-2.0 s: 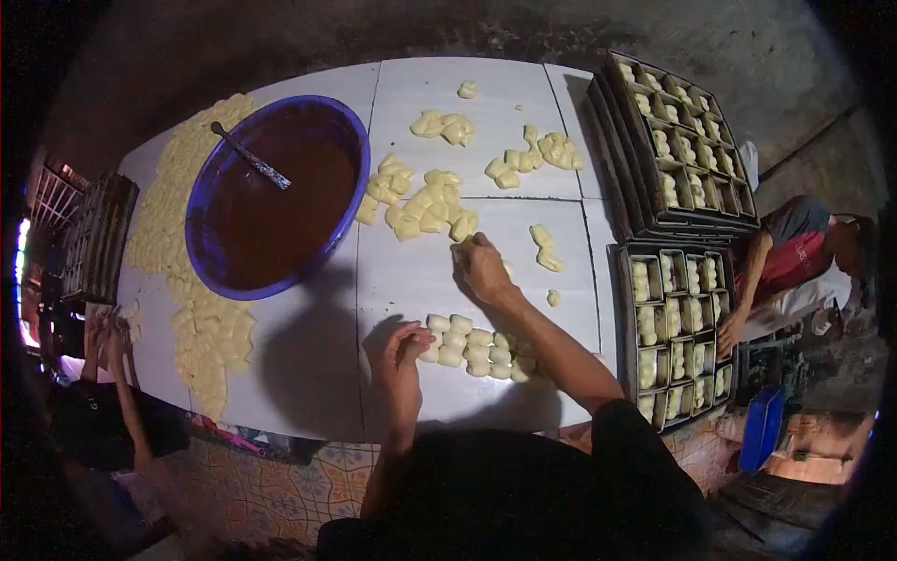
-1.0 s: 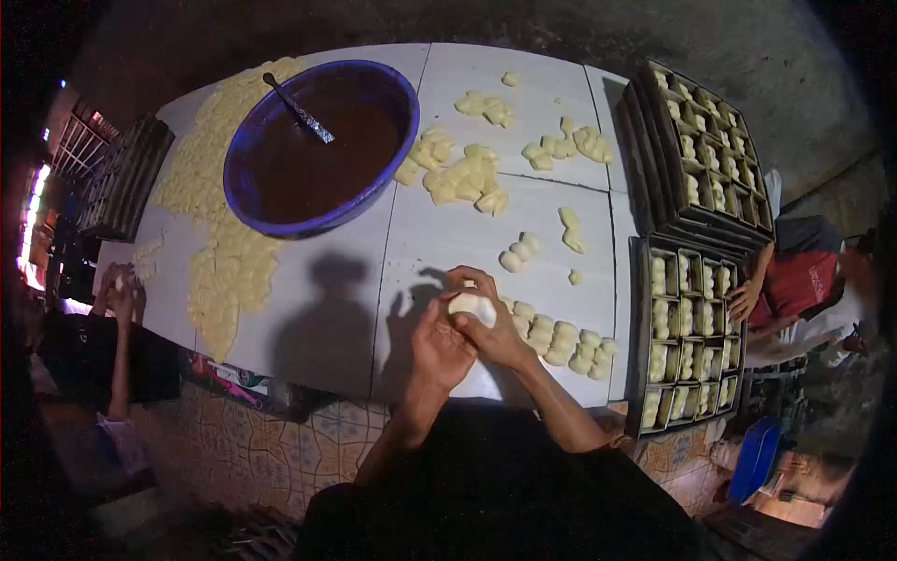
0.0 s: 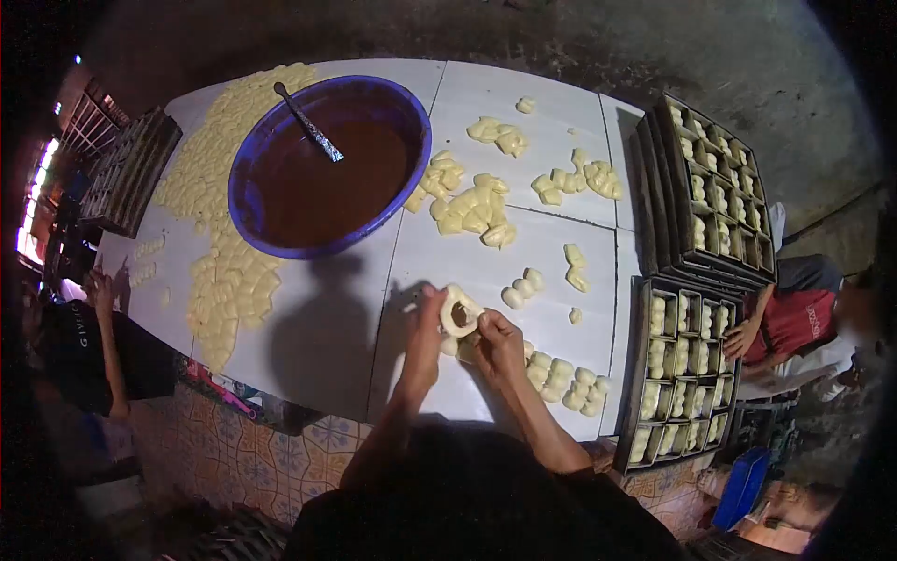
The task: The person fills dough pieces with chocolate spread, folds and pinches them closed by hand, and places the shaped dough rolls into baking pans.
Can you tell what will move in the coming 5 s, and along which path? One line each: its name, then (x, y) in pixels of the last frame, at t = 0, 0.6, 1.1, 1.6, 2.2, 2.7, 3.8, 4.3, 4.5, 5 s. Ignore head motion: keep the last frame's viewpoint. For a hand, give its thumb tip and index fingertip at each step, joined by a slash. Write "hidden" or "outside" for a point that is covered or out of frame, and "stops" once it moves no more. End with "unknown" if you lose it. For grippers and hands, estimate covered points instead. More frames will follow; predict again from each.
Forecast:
pale dough piece: (458, 313) (487, 369) (528, 314) stops
pale dough piece: (577, 279) (577, 279) (577, 279) (580, 274) (474, 351) (469, 287) (520, 351) (520, 371) (509, 384) (532, 312)
left hand: (432, 290)/(450, 292) (486, 358)/(483, 356) (496, 361)/(459, 313) (456, 343)/(455, 329) (472, 358)/(472, 349) (349, 287)/(460, 277) (517, 360)/(517, 336) (522, 372)/(516, 363) (512, 366)/(507, 346) (515, 300)/(518, 301)
right hand: (478, 322)/(471, 311) (491, 361)/(488, 355) (524, 328)/(527, 310) (583, 283)/(590, 266) (482, 353)/(478, 343) (484, 350)/(471, 301) (525, 369)/(525, 346) (523, 374)/(528, 351) (508, 386)/(499, 357) (548, 314)/(542, 299)

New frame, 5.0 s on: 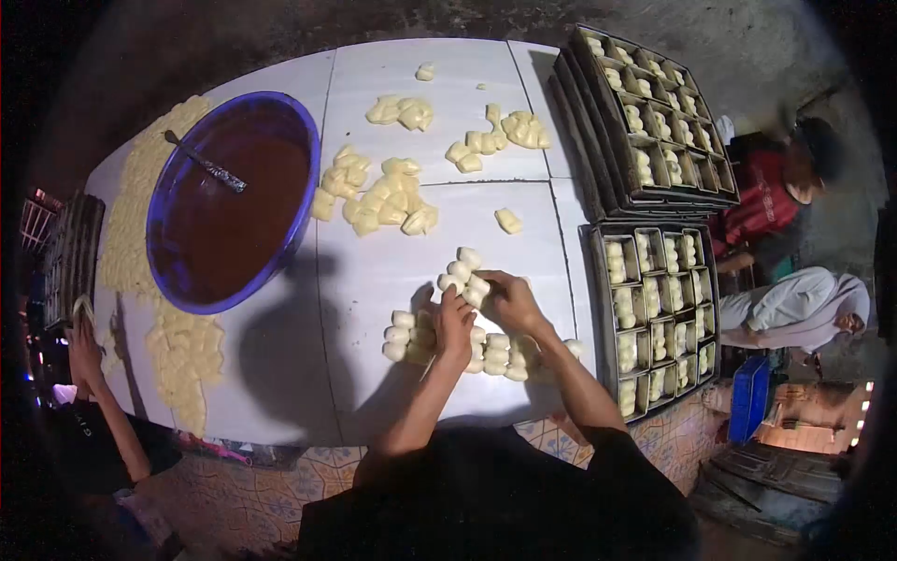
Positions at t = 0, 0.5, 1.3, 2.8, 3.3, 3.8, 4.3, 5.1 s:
pale dough piece: (509, 220) (471, 263) (363, 262) (447, 363) (481, 325) (471, 298) stops
left hand: (450, 288)/(456, 287) (446, 315)/(440, 288) (298, 256)/(352, 233) (456, 372)/(445, 355) (443, 358)/(423, 318) (412, 328)/(411, 318) (380, 329)/(381, 317) (384, 321)/(388, 312)
right hand: (491, 294)/(480, 279) (474, 270)/(472, 254) (447, 364)/(446, 277) (459, 374)/(447, 363) (475, 338)/(460, 316) (497, 277)/(491, 247) (408, 249)/(415, 224) (511, 257)/(519, 231)

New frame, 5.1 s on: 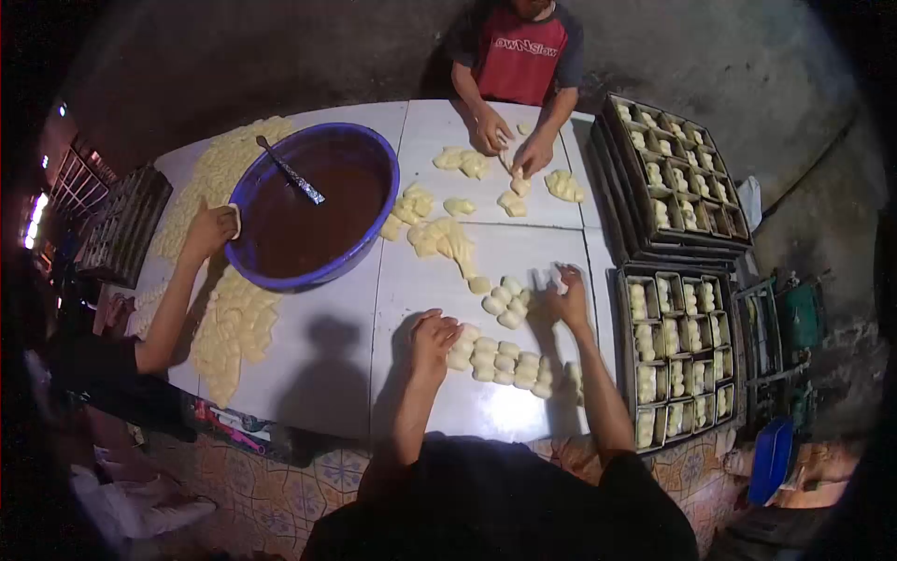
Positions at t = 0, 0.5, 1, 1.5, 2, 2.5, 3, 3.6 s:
left hand: (435, 316)/(439, 312) (386, 324)/(405, 318) (439, 298)/(411, 269) (451, 276)/(449, 265) (453, 280)/(451, 259) (455, 256)/(438, 225) (443, 261)/(431, 230) (432, 266)/(424, 253)
right hand: (546, 283)/(554, 262) (404, 349)/(392, 321) (456, 252)/(456, 245) (504, 260)/(506, 250) (438, 312)/(437, 304) (456, 232)/(454, 217) (525, 240)/(528, 218) (486, 245)/(486, 239)

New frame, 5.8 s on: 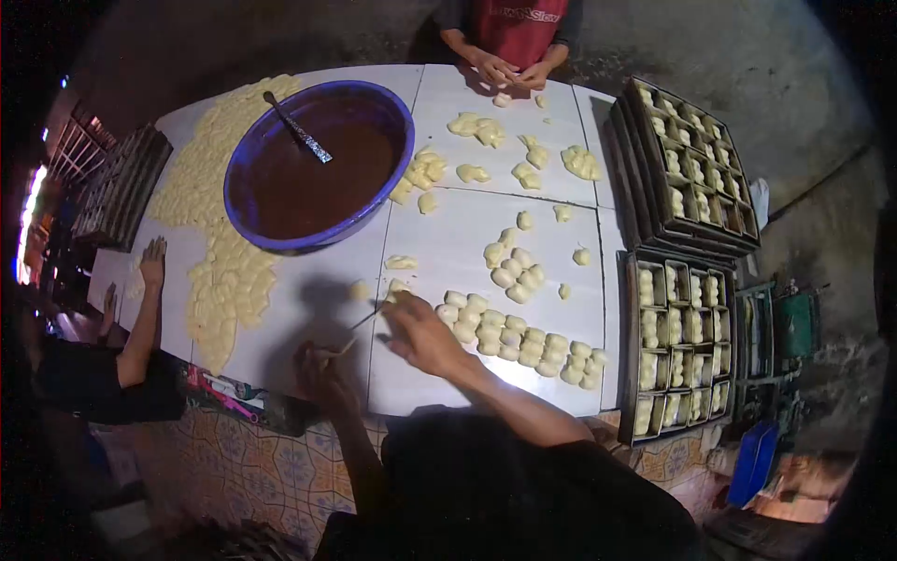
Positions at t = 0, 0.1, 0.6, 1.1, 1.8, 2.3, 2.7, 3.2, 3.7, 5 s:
pale dough piece: (334, 356) (346, 340) (346, 351) (444, 342) (359, 208) (454, 297) (499, 335) (513, 366) (533, 302) (533, 307)
pale dough piece: (580, 257) (580, 257) (580, 257) (580, 257) (580, 257) (580, 257) (580, 257) (580, 257) (580, 257) (466, 272)
left hand: (329, 358)/(316, 346) (327, 353)/(315, 342) (347, 356)/(340, 341) (442, 351)/(436, 339) (369, 153)/(367, 191) (439, 286)/(445, 281) (500, 352)/(499, 348) (523, 358)/(514, 321) (454, 320)/(454, 309) (364, 252)/(453, 244)
right hand: (389, 339)/(381, 304) (372, 350)/(357, 322) (392, 366)/(378, 331) (450, 336)/(434, 313) (448, 289)/(472, 252) (460, 311)/(463, 295) (503, 353)/(502, 341) (520, 357)/(513, 332) (532, 306)/(542, 284) (476, 342)/(483, 268)

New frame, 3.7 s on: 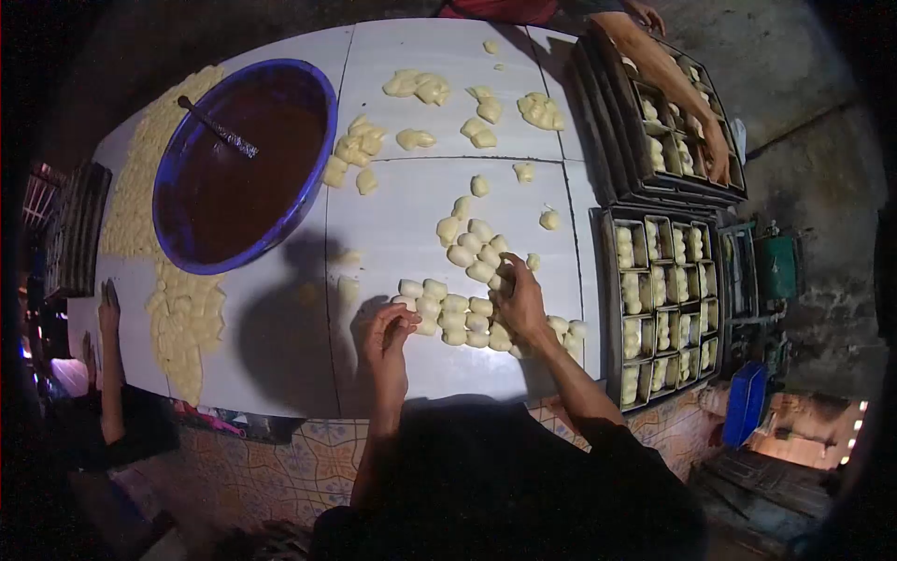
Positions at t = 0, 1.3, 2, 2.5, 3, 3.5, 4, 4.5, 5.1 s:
pale dough piece: (549, 219) (413, 267) (409, 278) (454, 326) (479, 368) (510, 274) stops
pale dough piece: (447, 230) (447, 230) (447, 230) (447, 230) (447, 230) (447, 230) (415, 260) (440, 342) (280, 201)
left hand: (408, 323)/(406, 310) (275, 291)/(381, 254) (317, 252)/(389, 249) (453, 348)/(453, 334) (470, 369)/(459, 322) (394, 327)/(395, 322) (382, 330)/(382, 322) (420, 349)/(426, 338) (263, 149)/(279, 174)
right hand: (497, 289)/(505, 262) (426, 367)/(428, 266) (427, 285)/(415, 274) (465, 343)/(462, 326) (482, 364)/(466, 337) (528, 284)/(520, 256) (420, 260)/(419, 250) (420, 359)/(410, 329) (531, 259)/(532, 243)

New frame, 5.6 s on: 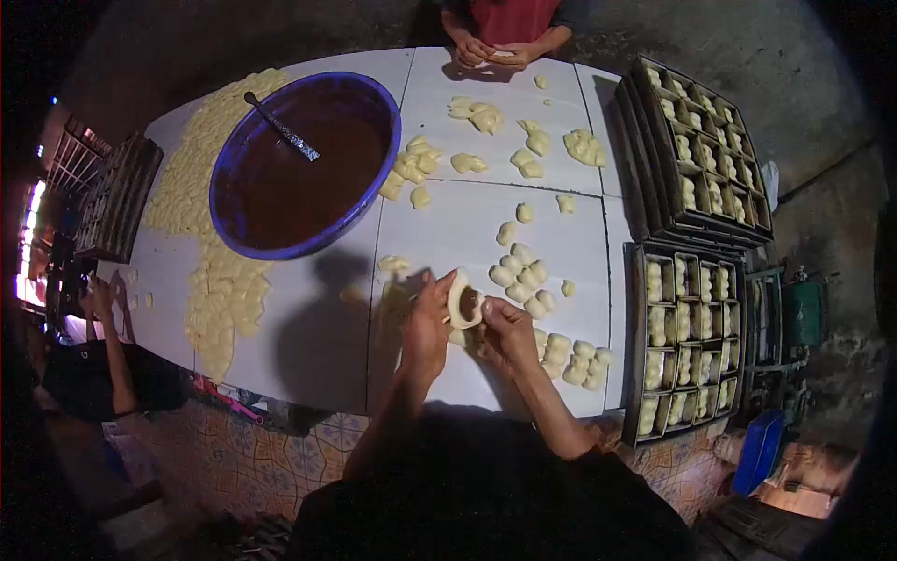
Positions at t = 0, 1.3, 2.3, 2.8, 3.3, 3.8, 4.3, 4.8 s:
pale dough piece: (464, 302) (557, 292) hidden hidden hidden hidden hidden hidden
row of shaped dough rolls: hidden hidden (546, 297) (675, 315) (767, 221) (763, 218) (778, 237) (755, 392)
dark tray of baking pans: (705, 143) (705, 143) (705, 143) (705, 143) (705, 143) (705, 171) (713, 187) (715, 342)
left hand: (419, 272)/(461, 273) (487, 324)/(488, 318) (465, 343)/(465, 342) (605, 316)/(609, 318) (684, 202)/(674, 191) (675, 198)/(664, 191) (691, 203)/(695, 208) (674, 393)/(667, 384)
right hand: (491, 305)/(480, 300) (562, 303)/(563, 283) (535, 314)/(553, 286) (691, 323)/(688, 297) (764, 226)/(772, 207) (767, 224)/(775, 211) (778, 235)/(778, 240) (755, 395)/(759, 392)

